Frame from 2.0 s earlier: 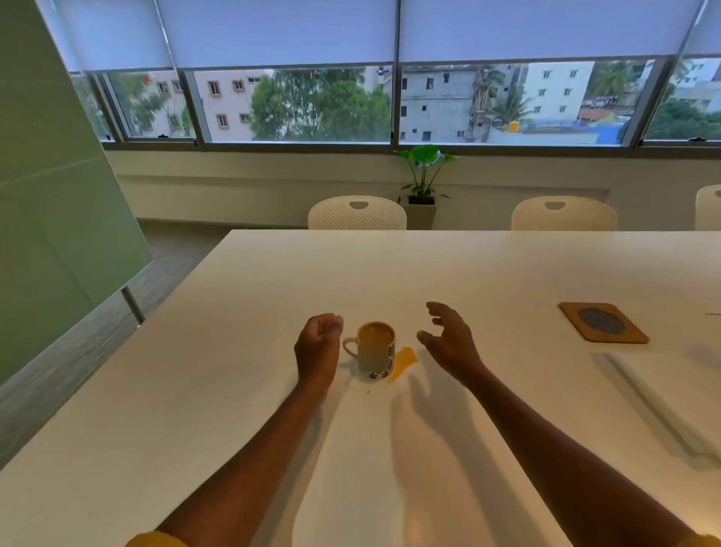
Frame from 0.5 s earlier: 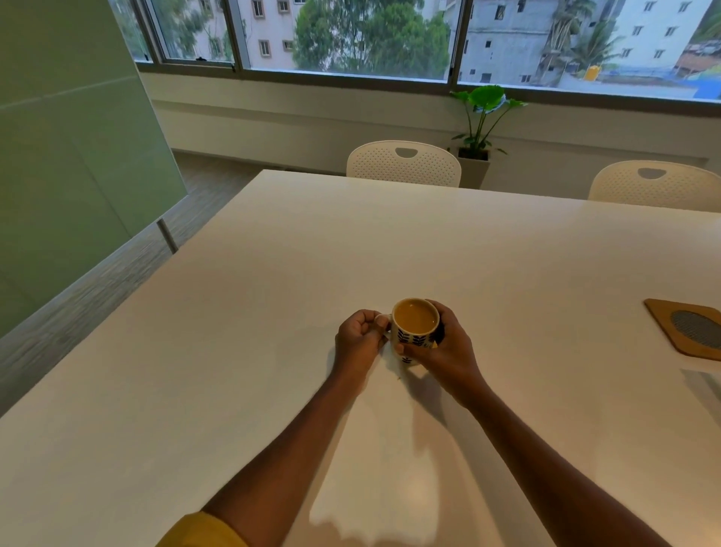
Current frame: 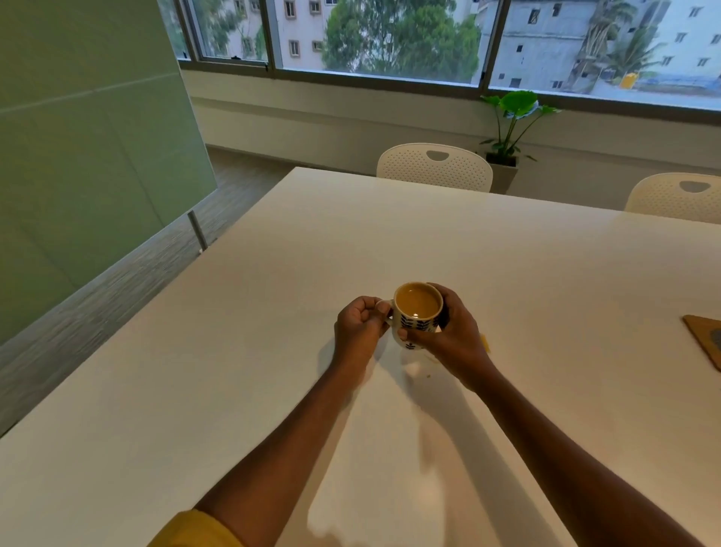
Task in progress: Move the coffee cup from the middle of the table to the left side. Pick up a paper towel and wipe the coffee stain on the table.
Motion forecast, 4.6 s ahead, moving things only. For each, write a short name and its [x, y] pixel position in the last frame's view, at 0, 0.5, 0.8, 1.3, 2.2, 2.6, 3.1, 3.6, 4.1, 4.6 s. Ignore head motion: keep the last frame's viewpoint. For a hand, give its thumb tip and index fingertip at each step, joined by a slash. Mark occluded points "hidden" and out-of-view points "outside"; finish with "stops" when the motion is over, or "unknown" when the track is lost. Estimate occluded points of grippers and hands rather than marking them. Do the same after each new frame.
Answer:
leaf-patterned coffee mug: [417, 315] [315, 305] [245, 313] [191, 335] [185, 343] stops
left hand: [383, 309]/[387, 308] [277, 304]/[281, 308] [203, 316]/[209, 320] [142, 345]/[148, 346] [72, 357]/[103, 361] [128, 345]/[161, 383] [398, 399]/[404, 400] [603, 479]/[618, 469] [655, 492]/[662, 477] [650, 487]/[662, 477]
right hand: [400, 334]/[424, 288] [291, 329]/[316, 276] [216, 339]/[240, 284] [160, 365]/[182, 308] [163, 378]/[202, 312] [277, 362]/[280, 345] [472, 416]/[471, 403] [688, 496]/[686, 480] outside outside

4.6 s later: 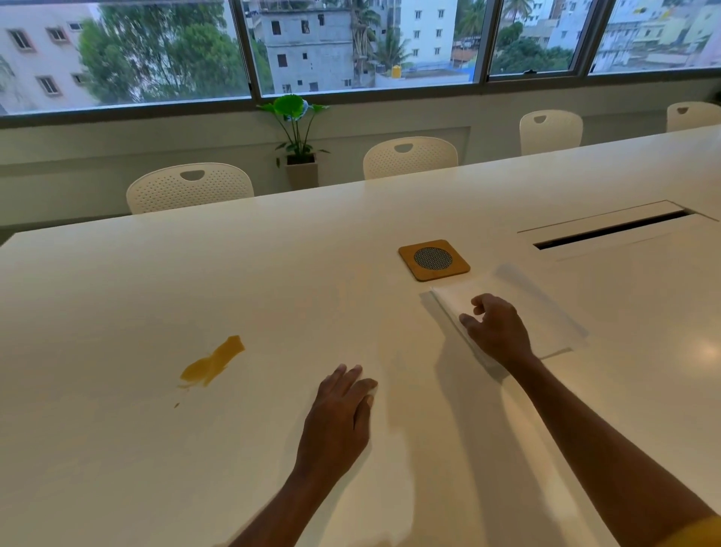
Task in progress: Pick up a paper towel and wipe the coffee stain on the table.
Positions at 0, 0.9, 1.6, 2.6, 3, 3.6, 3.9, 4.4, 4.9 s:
white paper towel: [520, 309] [483, 300] [302, 429] [199, 460] [186, 461] [188, 454] [181, 455] [186, 454] [180, 459]
left hand: [364, 398]/[373, 384] [362, 396]/[372, 384] [261, 383]/[311, 376] [149, 450]/[173, 427] [139, 451]/[157, 430] [154, 441]/[153, 430] [145, 444]/[151, 430] [141, 438]/[146, 428] [113, 440]/[133, 427]
right hand: [462, 316]/[475, 302] [484, 292]/[483, 287] [287, 394]/[277, 379] [217, 415]/[214, 396] [206, 424]/[196, 402] [203, 417]/[193, 396] [196, 417]/[197, 387] [190, 433]/[199, 414] [184, 440]/[190, 420]

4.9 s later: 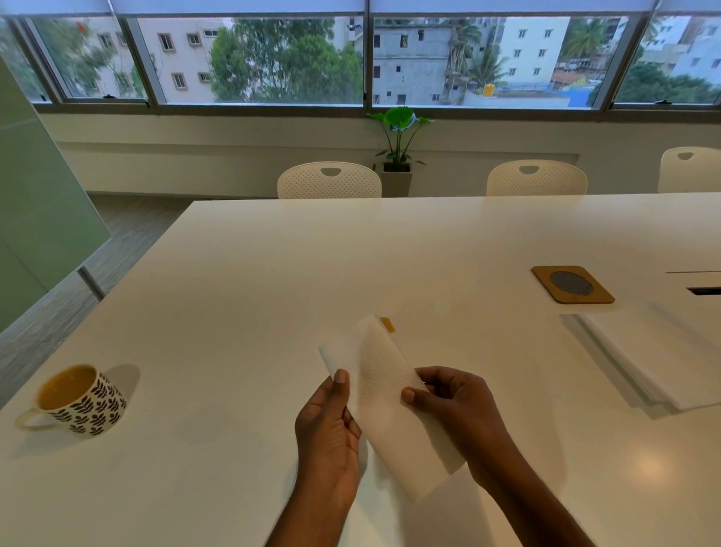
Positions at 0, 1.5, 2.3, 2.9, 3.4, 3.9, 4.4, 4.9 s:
white paper towel: [391, 406] [397, 395] [395, 420] [390, 393] [439, 363] [447, 363] [429, 317] [410, 316]
left hand: [345, 377]/[350, 372] [376, 394]/[379, 389] [356, 401]/[365, 396] [326, 385]/[334, 380] [435, 401]/[438, 409] [423, 426]/[435, 410] [374, 424]/[379, 414] [371, 425]/[376, 413]
right hand: [406, 390]/[408, 376] [391, 416]/[405, 331] [408, 390]/[405, 383] [473, 360]/[472, 358] [425, 363]/[421, 365] [457, 345]/[450, 344] [439, 333]/[435, 321] [402, 326]/[407, 309]

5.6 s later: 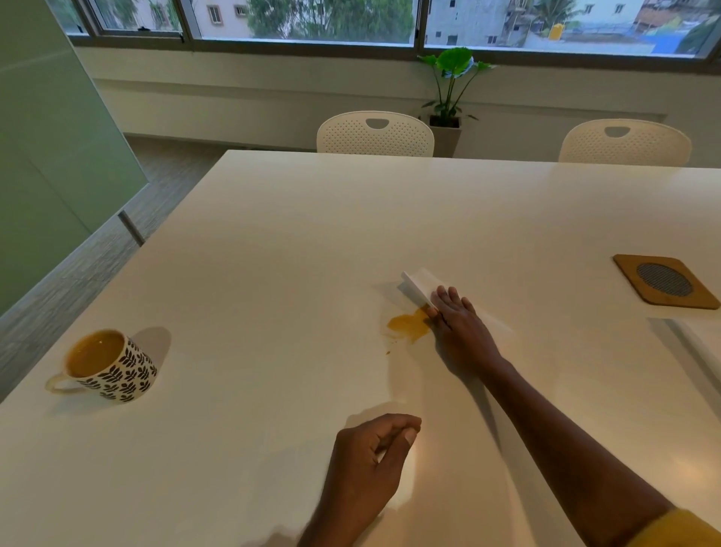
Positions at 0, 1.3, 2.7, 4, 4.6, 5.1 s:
white paper towel: [445, 302] [422, 313] [375, 346] [354, 512] [324, 468] [385, 467]
left hand: [408, 428]/[420, 418] [393, 419]/[407, 418] [329, 415]/[376, 435] [306, 423]/[325, 418] [269, 409]/[279, 403] [404, 492]/[389, 442]
right hand: [432, 311]/[437, 291] [412, 322]/[412, 299] [365, 359]/[364, 333] [362, 474]/[324, 492] [374, 491]/[351, 472] [413, 425]/[366, 432]

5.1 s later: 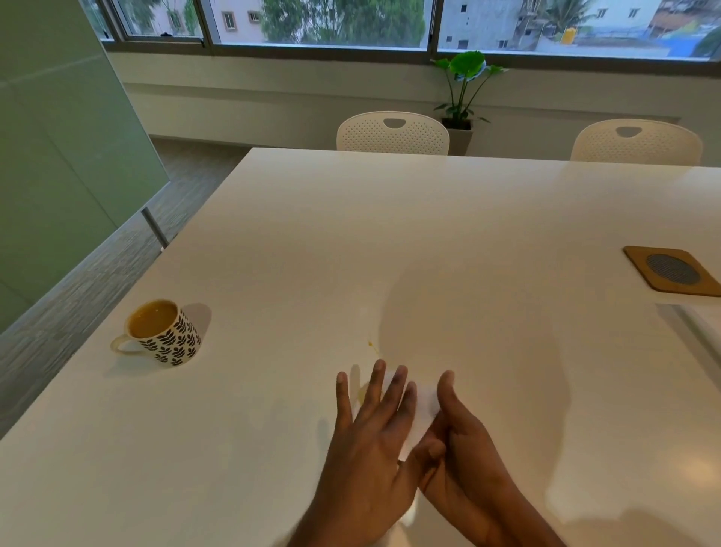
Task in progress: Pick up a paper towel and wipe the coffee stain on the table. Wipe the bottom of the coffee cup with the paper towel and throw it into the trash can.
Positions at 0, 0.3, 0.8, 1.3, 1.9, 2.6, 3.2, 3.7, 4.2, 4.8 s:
white paper towel: [415, 415] [414, 402] [398, 391] [391, 403] [403, 336] [345, 346] [340, 389] [293, 415] [234, 400] [224, 402]
left hand: [433, 431]/[415, 399] [400, 425]/[359, 371] [400, 417]/[388, 406] [369, 408]/[374, 401] [298, 382]/[313, 378] [281, 374]/[313, 391] [222, 397]/[279, 414] [93, 396]/[131, 393] [105, 347]/[107, 340] [113, 328]/[133, 347]
right hand: [439, 378]/[396, 386] [438, 388]/[410, 381] [424, 384]/[408, 376] [401, 423]/[395, 409] [428, 365]/[413, 333] [373, 361]/[355, 336] [361, 392]/[377, 415] [307, 419]/[293, 407] [244, 404]/[231, 395] [228, 410]/[222, 396]

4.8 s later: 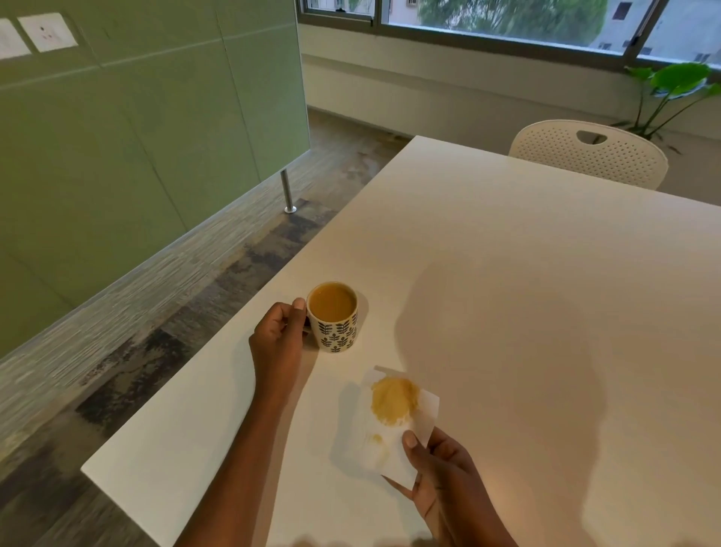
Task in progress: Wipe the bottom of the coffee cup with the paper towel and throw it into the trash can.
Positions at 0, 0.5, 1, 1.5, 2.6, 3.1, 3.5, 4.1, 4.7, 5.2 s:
leaf-patterned coffee mug: [333, 317] [332, 317] [302, 318] [265, 334] [234, 352] [232, 356] [232, 359] [221, 381] [224, 379] [265, 354]
white paper towel: [393, 424] [390, 420] [397, 399] [392, 293] [302, 323] [329, 302] [340, 316] [283, 348] [323, 387] [317, 385]
left hand: [298, 301]/[307, 324] [297, 303]/[307, 326] [263, 309]/[275, 320] [221, 329]/[232, 342] [187, 350]/[201, 366] [185, 355]/[199, 372] [184, 358]/[199, 374] [168, 381]/[184, 400] [159, 381]/[183, 397] [189, 344]/[214, 362]
right hand: [399, 437]/[389, 415] [394, 437]/[385, 416] [408, 414]/[395, 397] [399, 319]/[394, 329] [321, 349]/[311, 341] [364, 321]/[356, 329] [376, 340]/[361, 345] [312, 369]/[297, 366] [338, 386]/[325, 385] [332, 380]/[325, 365]

